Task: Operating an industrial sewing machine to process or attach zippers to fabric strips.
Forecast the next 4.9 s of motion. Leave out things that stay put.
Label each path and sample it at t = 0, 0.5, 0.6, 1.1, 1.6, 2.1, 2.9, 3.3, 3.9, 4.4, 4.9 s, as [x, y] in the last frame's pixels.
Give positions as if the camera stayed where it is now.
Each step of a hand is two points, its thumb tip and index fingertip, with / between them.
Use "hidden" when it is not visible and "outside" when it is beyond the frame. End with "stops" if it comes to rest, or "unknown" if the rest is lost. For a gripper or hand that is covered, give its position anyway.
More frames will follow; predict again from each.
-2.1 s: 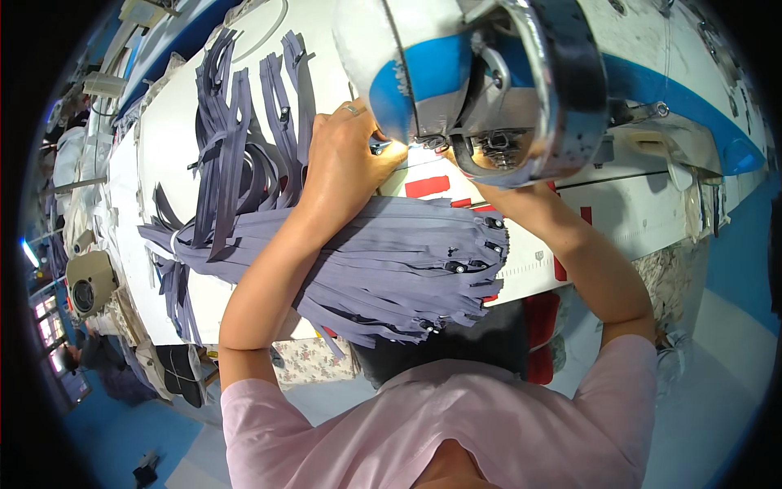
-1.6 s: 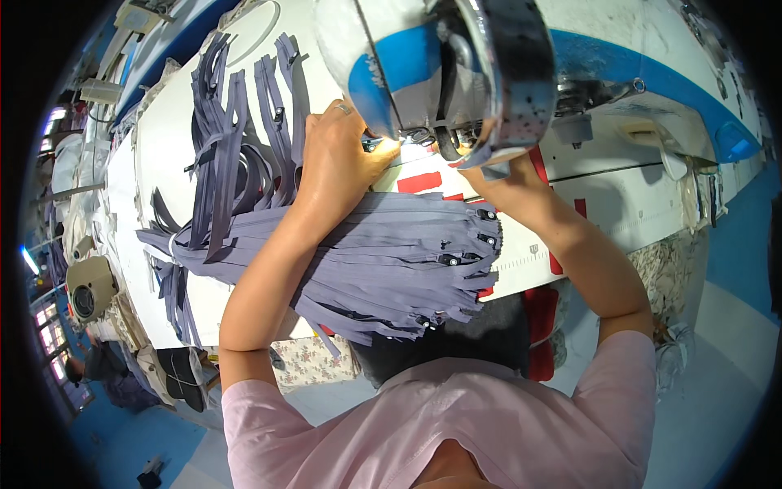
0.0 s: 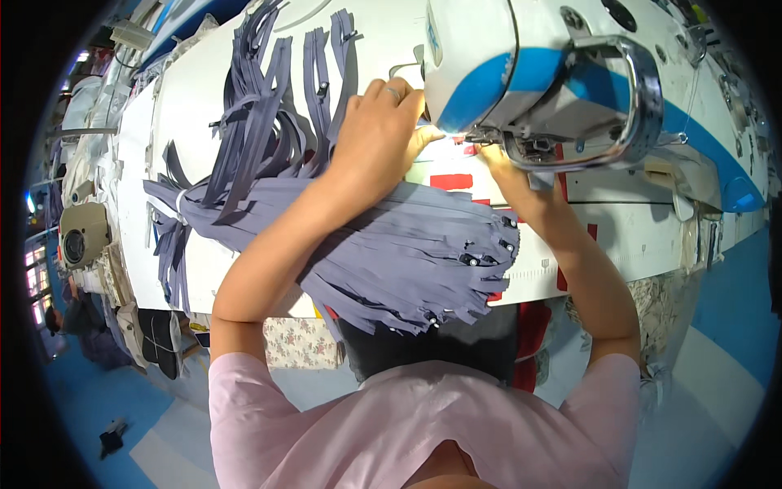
grey-purple zipper: [424, 122] [313, 68] [340, 71] stops
grey-purple zipper: hidden [395, 186] [434, 191] [441, 177] [448, 173] [474, 155] [467, 155] [460, 147] [458, 160] [441, 148] [440, 149]
left hand: [420, 136]/[415, 115] [375, 124]/[375, 108] [411, 178]/[403, 165] [427, 170]/[420, 168] [434, 164]/[426, 161] [474, 169]/[453, 161] [443, 168]/[428, 165] [438, 156]/[424, 143] [439, 167]/[435, 159] [427, 144]/[418, 134] [421, 142]/[420, 125]
right hand: [476, 168]/[477, 143] [459, 210]/[467, 196] [465, 194]/[470, 184] [473, 210]/[470, 167] [488, 192]/[474, 167] [492, 156]/[492, 146] [485, 156]/[490, 158] [491, 170]/[486, 143] [489, 168]/[506, 163] [486, 166]/[476, 137] [477, 161]/[480, 149]

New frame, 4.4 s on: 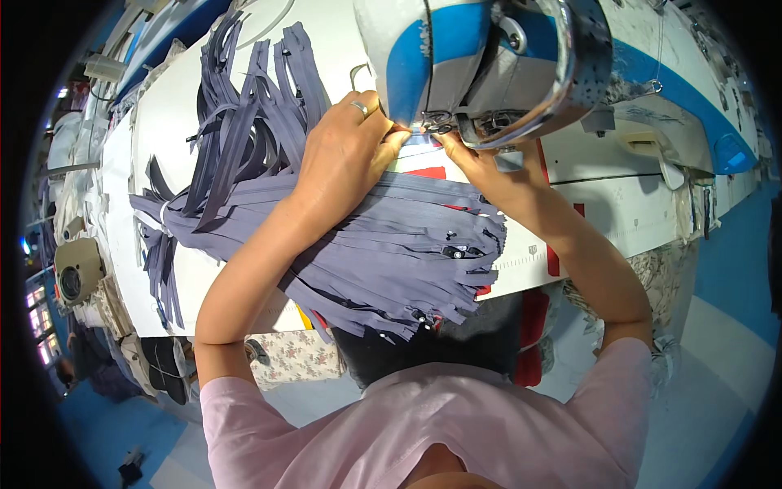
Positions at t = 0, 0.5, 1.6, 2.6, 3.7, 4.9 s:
grey-purple zipper: [413, 143] [412, 144] [409, 147] [411, 147] [280, 70] [297, 70]
grey-purple zipper: hidden hidden hidden hidden [385, 180] [475, 190]
left hand: [397, 141]/[386, 132] [391, 140]/[387, 122] [390, 140]/[385, 121] [390, 144]/[384, 123] [280, 73]/[270, 64] [460, 194]/[456, 181]
right hand: [462, 157]/[448, 128] [451, 153]/[452, 139] [456, 155]/[447, 128] [462, 153]/[447, 130] [475, 194]/[490, 174] [510, 192]/[508, 174]

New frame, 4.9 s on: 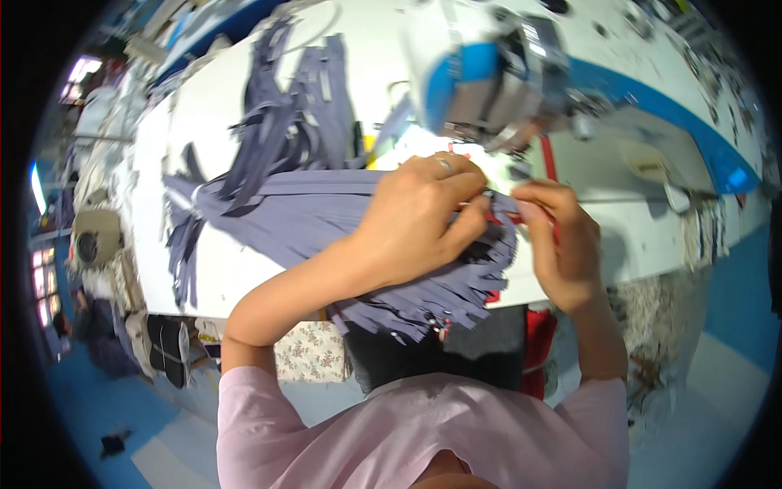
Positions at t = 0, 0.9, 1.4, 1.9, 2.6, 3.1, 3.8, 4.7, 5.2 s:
grey-purple zipper: [491, 202] [420, 169] [434, 171] [443, 162] [446, 162] [422, 154] [435, 163] stops
left hand: [478, 205]/[474, 194] [392, 164]/[369, 169] [433, 177]/[431, 168] [430, 162]/[425, 154] [436, 162]/[427, 155] [430, 150]/[410, 147] [423, 150]/[419, 137] stops
right hand: [522, 206]/[520, 189] [474, 188]/[465, 180] [456, 168]/[456, 160] [474, 171]/[479, 158] [480, 172]/[468, 153] [471, 168]/[468, 149] [474, 175]/[468, 150] [471, 174]/[466, 142] [479, 180]/[468, 148]

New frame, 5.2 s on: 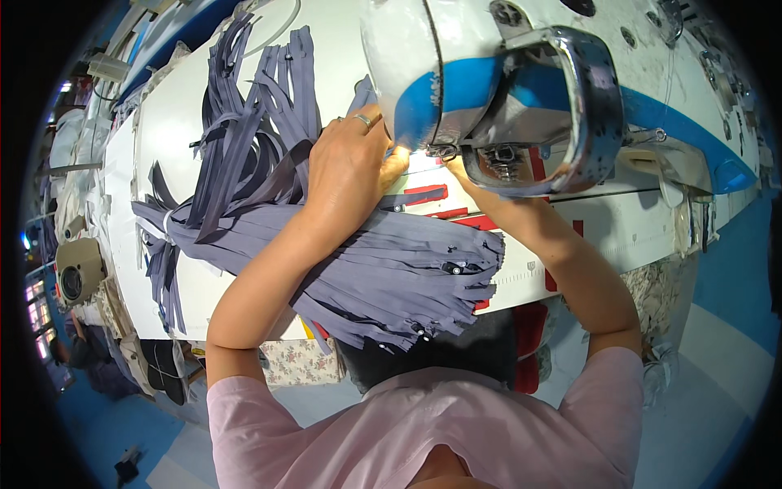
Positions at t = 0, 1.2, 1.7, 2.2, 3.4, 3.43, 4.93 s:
grey-purple zipper: [413, 164] [415, 162] [301, 81] [335, 81] stops
grey-purple zipper: [401, 199] [401, 199] [370, 207] [404, 188] [423, 174] [423, 175] [389, 149]
left hand: [397, 152]/[389, 140] [398, 154]/[385, 138] [294, 93]/[290, 86] [393, 189]/[388, 171] [411, 182]/[412, 168] [411, 181]/[412, 166] [397, 157]/[406, 135]
right hand: [459, 175]/[446, 143] [456, 163]/[449, 145] [434, 206]/[430, 183] [441, 180]/[442, 162] [451, 177]/[457, 164] [451, 176]/[457, 163] [467, 163]/[459, 153]

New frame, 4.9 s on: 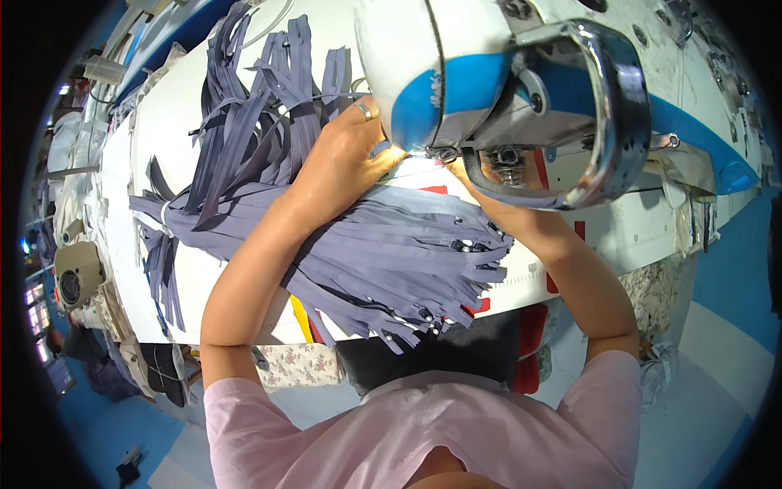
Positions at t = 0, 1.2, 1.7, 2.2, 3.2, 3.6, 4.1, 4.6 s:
grey-purple zipper: [389, 149] [377, 149] [380, 148] [379, 149] [352, 139] [267, 64] [276, 69] [276, 69]
grey-purple zipper: hidden hidden hidden hidden [389, 200] [371, 202] [421, 187] [456, 184]
left hand: [396, 158]/[405, 135] [392, 158]/[399, 129] [394, 160]/[401, 129] [396, 158]/[402, 124] [358, 142]/[347, 126] [244, 84]/[241, 68] [419, 180]/[405, 163] [452, 201]/[433, 185]
right hand: [468, 163]/[459, 153] [476, 174]/[455, 162] [467, 179]/[453, 161] [469, 173]/[458, 154] [455, 210]/[460, 176] [458, 214]/[456, 199] [456, 162]/[449, 156] [484, 188]/[476, 177]

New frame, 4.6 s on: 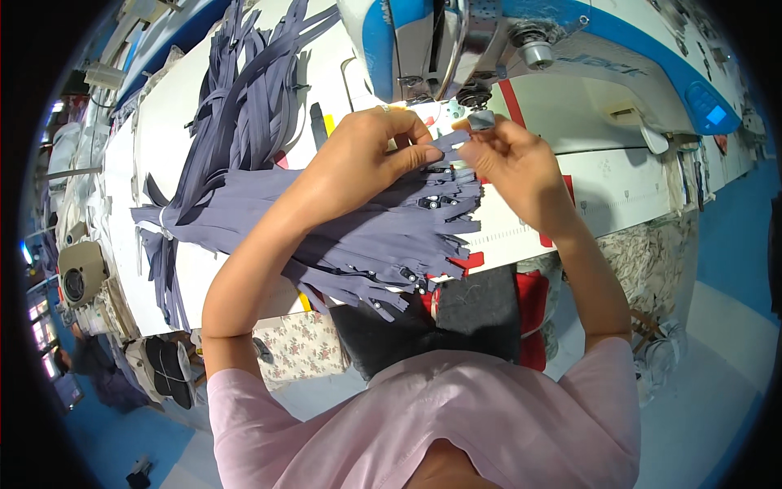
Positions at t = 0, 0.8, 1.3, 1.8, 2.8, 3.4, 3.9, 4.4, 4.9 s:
grey-purple zipper: [440, 147] [389, 169] [388, 138] [417, 136] [402, 135] stops
left hand: [436, 159]/[418, 148] [377, 131]/[382, 152] [372, 129]/[360, 117] [399, 145]/[394, 138] [385, 128]/[376, 122] [379, 128]/[377, 118] [381, 126]/[382, 108] stops
right hand: [465, 145]/[458, 138] [437, 145]/[435, 141] [418, 136]/[425, 126] [442, 143]/[444, 127] [449, 133]/[446, 121] [438, 123]/[443, 119] [453, 128]/[448, 128] [439, 118]/[445, 120] [444, 121]/[446, 120]

